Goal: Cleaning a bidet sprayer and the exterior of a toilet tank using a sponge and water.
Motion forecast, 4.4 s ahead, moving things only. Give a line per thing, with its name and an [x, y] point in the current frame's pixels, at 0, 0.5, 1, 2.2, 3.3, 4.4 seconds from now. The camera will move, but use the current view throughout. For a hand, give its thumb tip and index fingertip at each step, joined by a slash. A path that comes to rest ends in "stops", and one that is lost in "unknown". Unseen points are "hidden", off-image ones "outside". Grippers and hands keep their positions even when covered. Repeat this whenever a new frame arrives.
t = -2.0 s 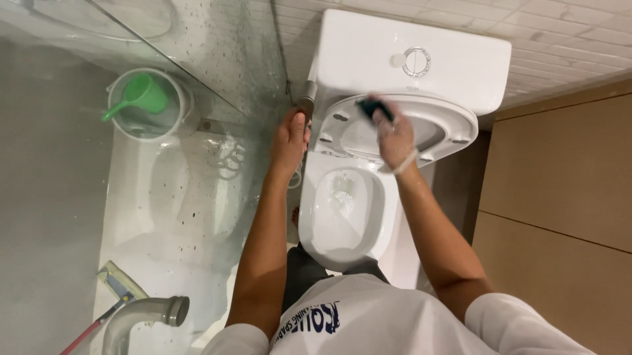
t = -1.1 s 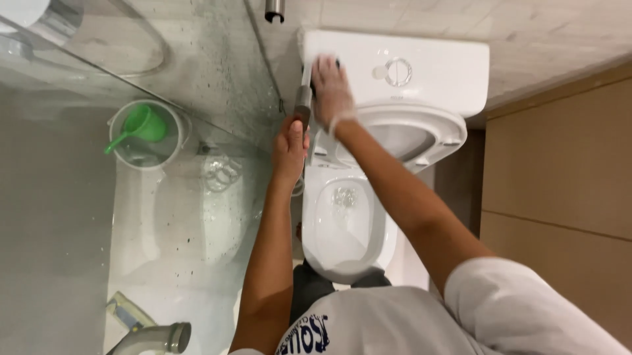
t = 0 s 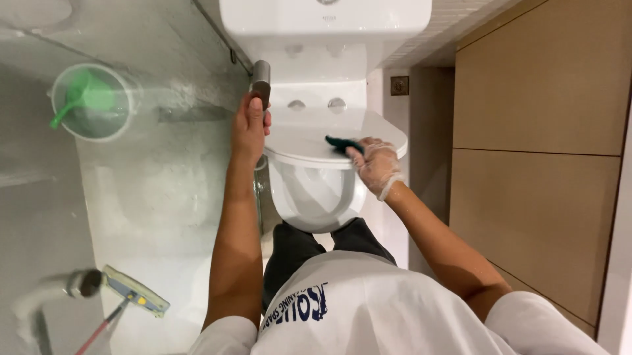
metal bidet sprayer: [261, 85] [221, 97] [316, 129] [292, 126] [286, 112] [290, 111]
dark green sponge: [344, 145] [329, 204] [327, 203] [340, 113] [291, 88] [251, 75]
white toilet lid and seat: [331, 138] [326, 142] [271, 160] stops
left hand: [256, 97]/[268, 101] [232, 122]/[239, 109] [316, 131]/[307, 147] [289, 127]/[290, 149] [285, 117]/[284, 138] [289, 117]/[287, 138]
right hand: [349, 148]/[344, 141] [346, 211]/[333, 200] [345, 211]/[337, 209] [341, 111]/[340, 106] [297, 92]/[298, 92] [251, 97]/[253, 81]

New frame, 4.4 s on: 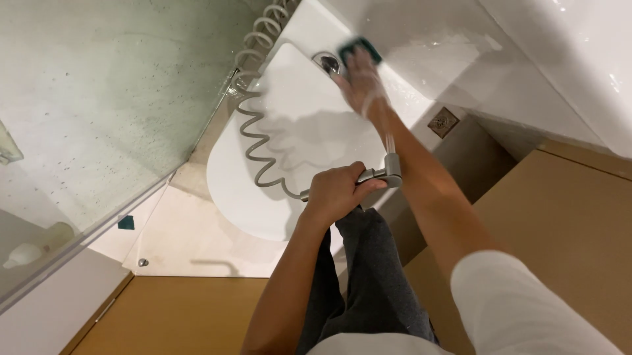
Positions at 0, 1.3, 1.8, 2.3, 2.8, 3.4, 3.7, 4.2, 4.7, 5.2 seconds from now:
metal bidet sprayer: [387, 173] [386, 170] [363, 158] [329, 143] [321, 135] [332, 143] [338, 145] [342, 144] [346, 146] [334, 152]
dark green sponge: [359, 52] [427, 104] [408, 99] [353, 57] [326, 38] [392, 87] [351, 61] [356, 79] [349, 64] [324, 45]
left hand: [385, 187]/[356, 188] [384, 183]/[356, 186] [364, 174]/[340, 179] [324, 152]/[314, 156] [318, 146]/[309, 151] [327, 151]/[314, 158] [335, 155]/[318, 165] [339, 153]/[323, 164] [345, 160]/[327, 170] [332, 162]/[316, 173]
right hand: [339, 78]/[353, 56] [404, 122]/[416, 97] [387, 115]/[400, 92] [329, 72]/[342, 48] [305, 61]/[318, 34] [373, 102]/[379, 79] [349, 79]/[354, 62] [355, 92]/[355, 68] [361, 93]/[348, 67] [331, 64]/[325, 57]

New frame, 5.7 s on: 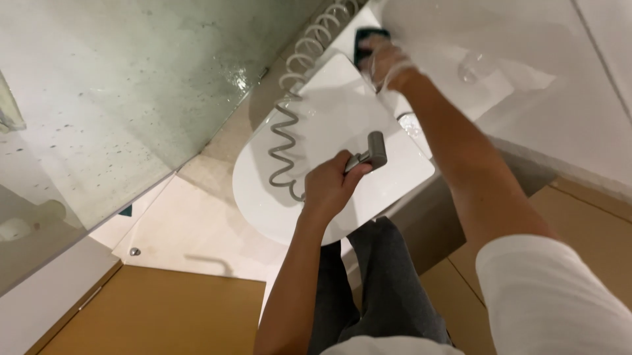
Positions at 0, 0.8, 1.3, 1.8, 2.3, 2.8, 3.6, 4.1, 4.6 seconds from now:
metal bidet sprayer: [372, 153] [377, 158] [388, 175] [388, 172] [397, 179] [405, 182] [409, 184] [407, 183] [382, 161]
dark green sponge: [369, 42] [397, 92] [396, 75] [421, 111] [409, 121] [418, 126] [417, 120] [413, 139] [386, 91]
left hand: [369, 166]/[350, 171] [376, 171]/[354, 176] [385, 180]/[359, 188] [388, 182]/[359, 186] [399, 191]/[368, 191] [404, 193]/[372, 193] [404, 192]/[373, 191] [404, 192]/[373, 191] [383, 165]/[357, 171]
right hand: [380, 65]/[359, 51] [397, 112]/[392, 100] [391, 105]/[387, 78] [413, 121]/[411, 111] [416, 130]/[410, 122] [423, 132]/[418, 126] [423, 136]/[423, 116] [425, 143]/[411, 133] [394, 103]/[388, 93]

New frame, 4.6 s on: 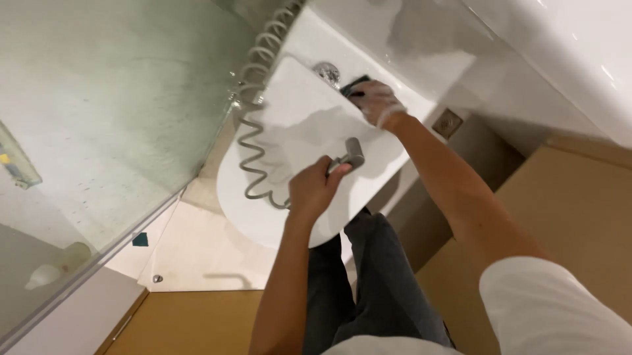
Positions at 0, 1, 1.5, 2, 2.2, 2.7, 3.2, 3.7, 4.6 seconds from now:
metal bidet sprayer: [352, 156] [361, 152] [406, 177] [407, 196] [398, 195] [397, 187] [347, 162] [341, 169] [284, 173]
dark green sponge: [355, 87] [348, 53] [469, 157] outside [525, 73] outside [385, 18] [370, 8] [372, 64]
left hand: [351, 159]/[332, 170] [355, 159]/[343, 168] [402, 191]/[381, 183] [395, 221]/[383, 197] [388, 213]/[380, 192] [384, 203]/[372, 188] [336, 185]/[342, 190] [320, 186]/[338, 190] [270, 189]/[299, 195]
right hand: [365, 96]/[358, 88] [342, 77]/[346, 55] [471, 155]/[478, 154] [474, 52]/outside [489, 83]/[523, 38] [496, 19]/outside [444, 47]/[396, 28] [419, 31]/[382, 20] [400, 65]/[365, 63]

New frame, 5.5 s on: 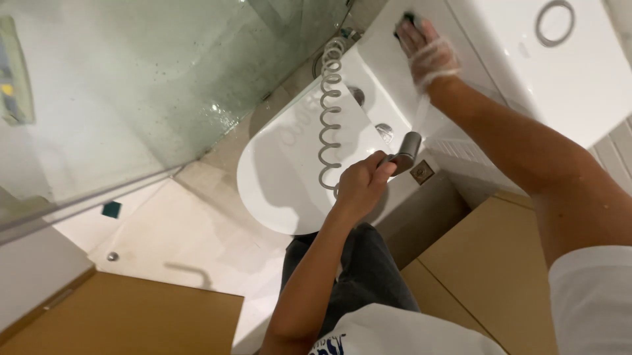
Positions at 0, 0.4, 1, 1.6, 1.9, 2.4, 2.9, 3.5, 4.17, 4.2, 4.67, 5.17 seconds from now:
metal bidet sprayer: [406, 154] [424, 168] [480, 212] [470, 191] [465, 198] [464, 195] [470, 196] [493, 204] [462, 204] [461, 207] [452, 184] [410, 148]
dark green sponge: [408, 26] [464, 107] [521, 147] [523, 146] [510, 144] [496, 131] [514, 155] hidden hidden hidden [511, 152] [457, 72]
left hand: [387, 162]/[382, 172] [414, 178]/[404, 186] [484, 220]/[455, 210] [467, 202]/[443, 195] [458, 205]/[438, 194] [457, 206]/[431, 197] [463, 207]/[440, 194] [483, 216]/[452, 206] [459, 210]/[430, 200] [459, 211]/[431, 200] [441, 193]/[421, 184] [401, 161]/[387, 164]
right hand: [441, 53]/[415, 40] [478, 137]/[455, 114] [485, 143]/[518, 148] [508, 158]/[525, 131] [502, 152]/[517, 127] [495, 146]/[515, 118] [523, 168]/[533, 146] [504, 142]/[507, 137] [518, 150]/[505, 143] [524, 149]/[510, 141] [496, 161]/[543, 137] [478, 89]/[478, 45]

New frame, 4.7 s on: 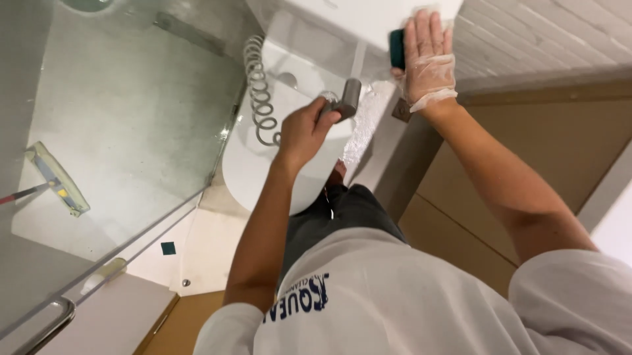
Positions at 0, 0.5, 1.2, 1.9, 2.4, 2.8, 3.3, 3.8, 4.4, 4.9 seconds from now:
metal bidet sprayer: [349, 101] [286, 84] [248, 42] [235, 26] [235, 35] [251, 48] [279, 48] [298, 48] [302, 47] [292, 40]
dark green sponge: [400, 48] [316, 1] hidden hidden hidden outside outside outside outside outside
left hand: [338, 113]/[327, 114] [278, 98]/[282, 109] [237, 54]/[251, 61] [224, 40]/[250, 65] [224, 50]/[249, 69] [241, 61]/[260, 77] [266, 58]/[278, 74] [288, 55]/[293, 73] [290, 60]/[295, 73] [282, 56]/[292, 72]
right hand: [397, 64]/[412, 19] [345, 7]/outside outside outside outside [372, 18]/outside outside outside outside outside

